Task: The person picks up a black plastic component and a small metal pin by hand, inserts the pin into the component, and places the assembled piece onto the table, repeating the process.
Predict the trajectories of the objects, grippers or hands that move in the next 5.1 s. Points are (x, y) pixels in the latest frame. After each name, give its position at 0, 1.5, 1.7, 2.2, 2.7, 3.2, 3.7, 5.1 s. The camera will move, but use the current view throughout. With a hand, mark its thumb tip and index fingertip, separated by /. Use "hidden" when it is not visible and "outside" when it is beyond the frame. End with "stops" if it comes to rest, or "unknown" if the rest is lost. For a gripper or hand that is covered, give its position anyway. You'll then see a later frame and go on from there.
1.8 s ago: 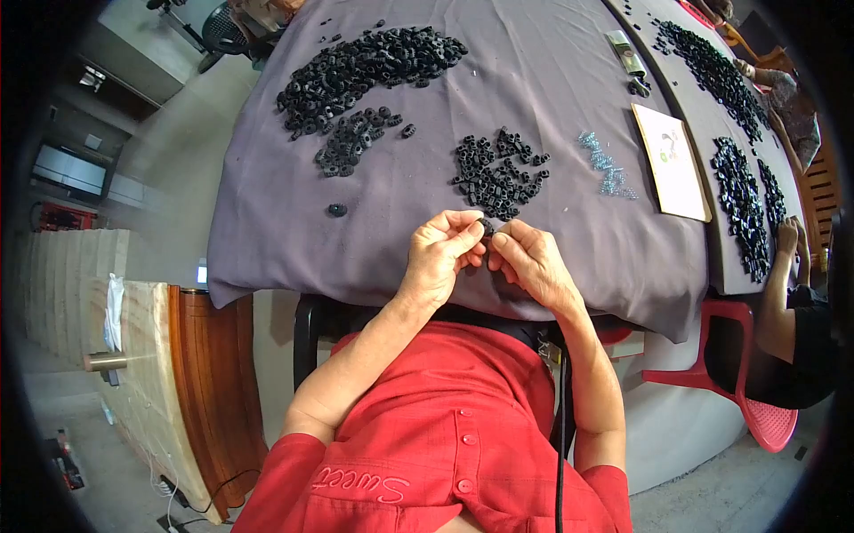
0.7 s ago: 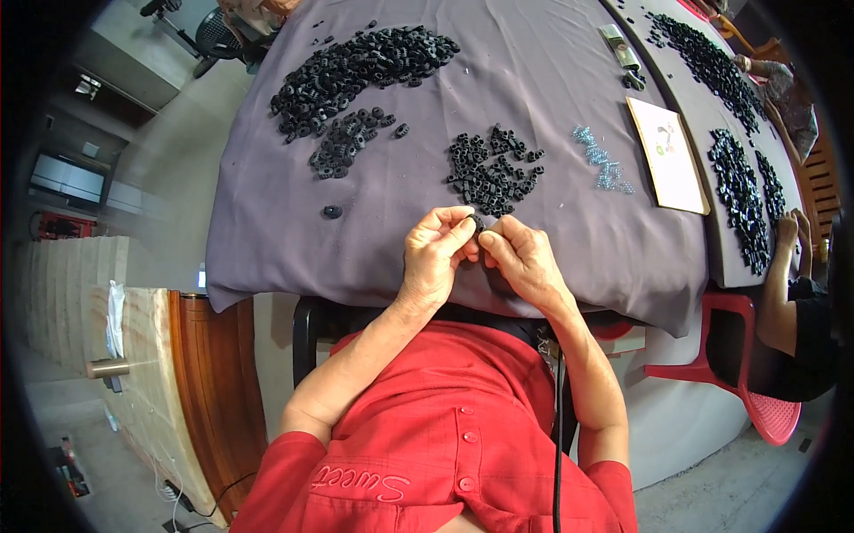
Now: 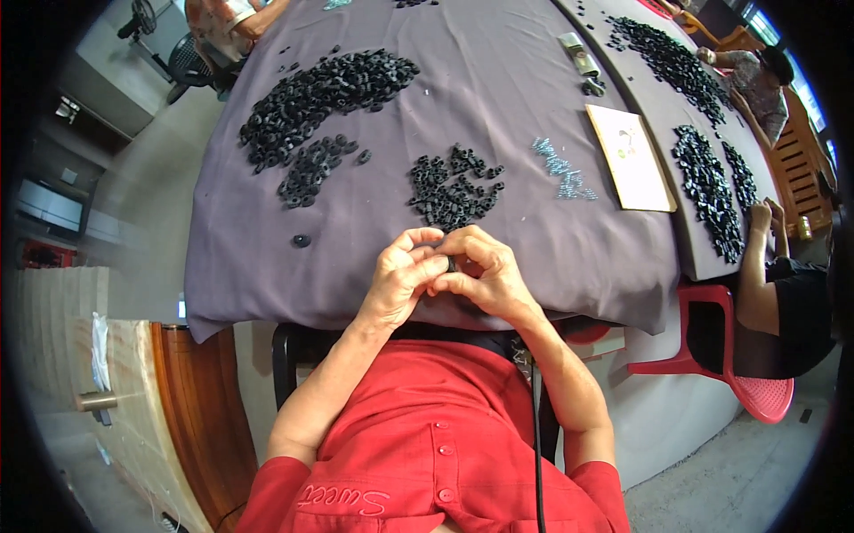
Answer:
black oval plastic housing: (448, 264) hidden hidden hidden hidden (298, 243) stops
black oval plastic housing: hidden hidden hidden hidden hidden (383, 215) (425, 243) (408, 231)
left hand: (442, 255)/(437, 234) (303, 237)/(298, 227) (305, 233)/(297, 227) (319, 202)/(311, 193) (319, 208)/(319, 198) (379, 215)/(390, 208) (415, 241)/(424, 223) (392, 230)/(397, 223)
right hand: (436, 283)/(444, 254) (556, 205)/(559, 203) (548, 206)/(552, 205) (539, 212)/(543, 207) (540, 212)/(543, 208) (541, 210)/(542, 204) (453, 252)/(454, 244) outside

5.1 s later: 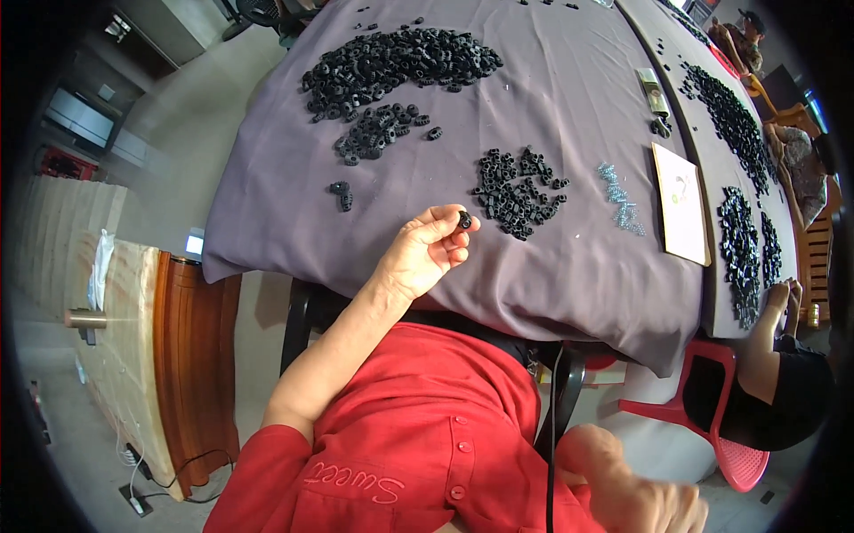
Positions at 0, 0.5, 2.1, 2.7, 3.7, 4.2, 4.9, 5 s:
black oval plastic housing: (464, 220) (468, 225) (468, 228) hidden (471, 231) (468, 232) (495, 229) (497, 236)
right hand: outside outside outside outside outside/(449, 520) (548, 236)/(546, 228) (538, 241)/(535, 222) (529, 241)/(527, 227)

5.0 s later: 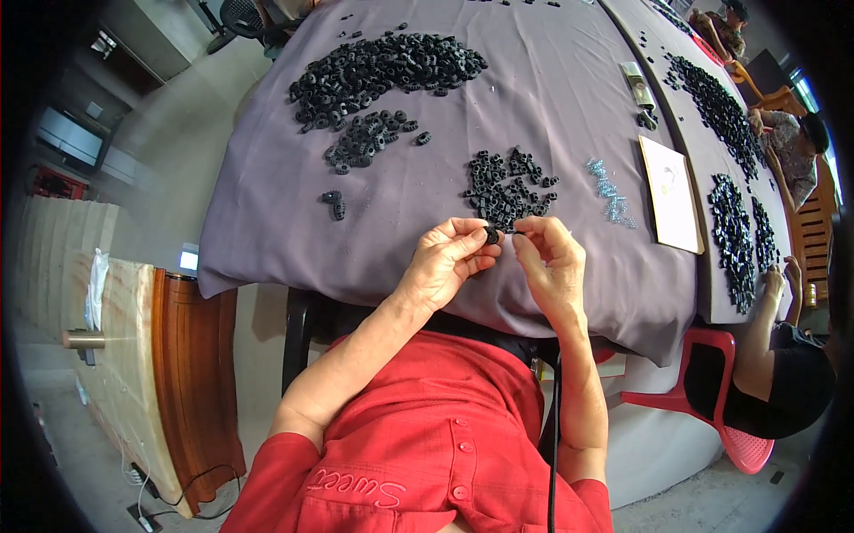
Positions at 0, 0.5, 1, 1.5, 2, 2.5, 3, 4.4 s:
left hand: (477, 229)/(482, 223) (473, 228)/(475, 222) (475, 231)/(483, 220) (479, 236)/(484, 225) (477, 231)/(480, 220) (476, 235)/(479, 220) (482, 241)/(488, 221) (372, 220)/(374, 209)
right hand: (523, 239)/(520, 225) (502, 243)/(501, 233) (497, 244)/(503, 238) (499, 248)/(504, 239) (493, 247)/(498, 234) (477, 268)/(489, 234) (474, 269)/(485, 238) (636, 226)/(641, 226)

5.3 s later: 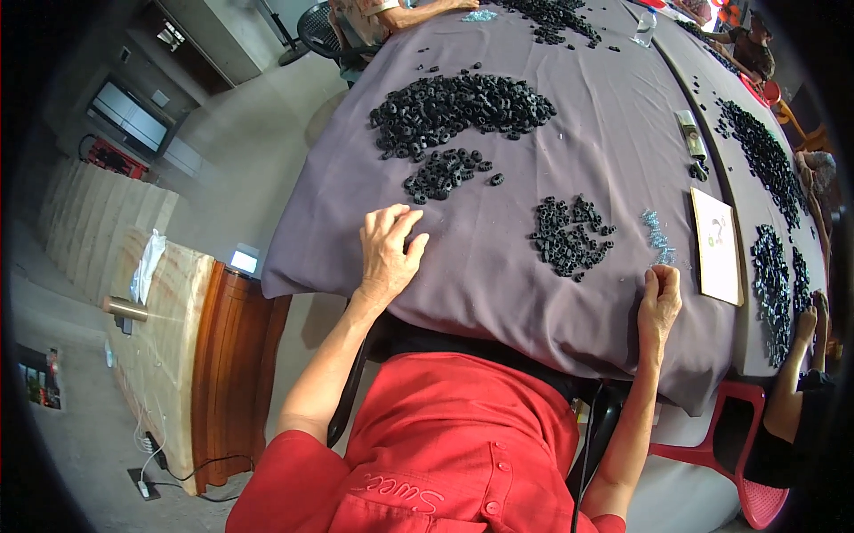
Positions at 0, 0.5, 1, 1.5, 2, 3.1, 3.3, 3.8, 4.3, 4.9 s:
black oval plastic housing: hidden (420, 199) (439, 195) (540, 263) (540, 269) (541, 277) (539, 278) (535, 272) stops
left hand: (421, 237)/(418, 219) (414, 214)/(411, 204) (433, 206)/(434, 197) (529, 257)/(539, 250) (538, 271)/(539, 257) (536, 272)/(538, 265) (532, 273)/(537, 267) (527, 267)/(532, 261) unknown
right hand: (654, 273)/(657, 271) (650, 274)/(654, 272) (649, 273)/(653, 270) (558, 277)/(559, 269) (555, 284)/(557, 277) (547, 290)/(555, 278) (546, 287)/(560, 275) (593, 274)/(596, 268) (580, 283)/(582, 274) (592, 268)/(584, 258)

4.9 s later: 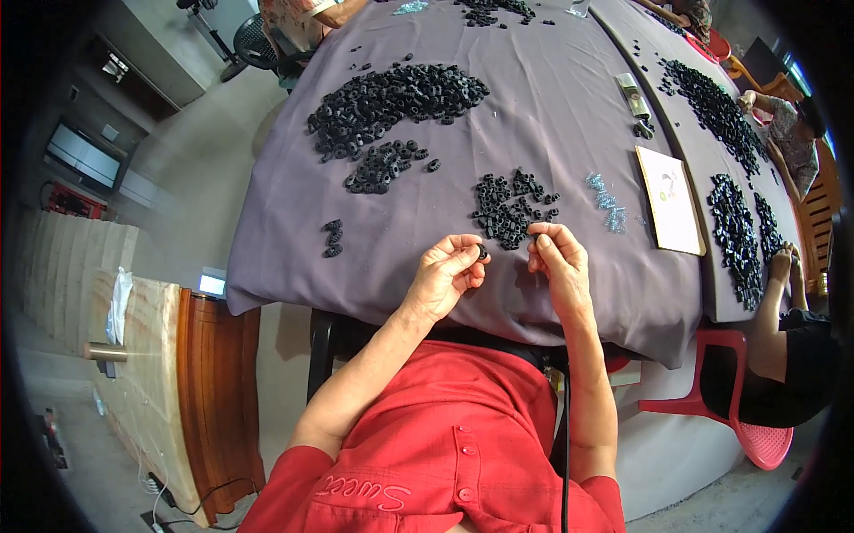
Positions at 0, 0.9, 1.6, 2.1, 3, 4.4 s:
small black plastic insert: (532, 237) (494, 256) hidden hidden hidden hidden
left hand: (472, 247)/(476, 241) (473, 247)/(475, 239) (479, 249)/(479, 244) (484, 254)/(484, 249) (479, 251)/(476, 236) (486, 251)/(492, 250)
right hand: (538, 238)/(529, 229) (499, 257)/(501, 254) (495, 258)/(500, 259) (494, 260)/(501, 264) (477, 280)/(483, 248) (646, 227)/(642, 220)

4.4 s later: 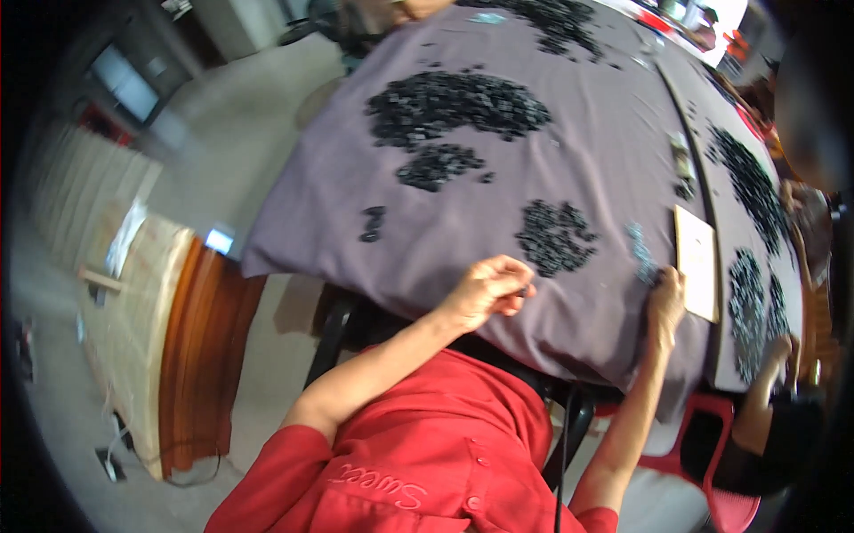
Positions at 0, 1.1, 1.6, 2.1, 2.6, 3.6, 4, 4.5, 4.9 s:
black oval plastic housing: (486, 177) (486, 177) (489, 180) (514, 259) (519, 261) (513, 268) stops
small black plastic insert: hidden hidden hidden hidden hidden hidden hidden (556, 272) (523, 276)
left hand: (519, 272)/(525, 273) (444, 199)/(447, 191) (488, 188)/(488, 175) (512, 269)/(518, 248) (511, 257)/(513, 250) (501, 261)/(506, 259) stops
right hand: (665, 280)/(662, 273) (659, 276)/(662, 273) (659, 276)/(661, 271) (537, 271)/(532, 258) (535, 279)/(537, 272) (566, 275)/(567, 268) (546, 279)/(550, 271) (561, 274)/(562, 266) (527, 281)/(529, 276)

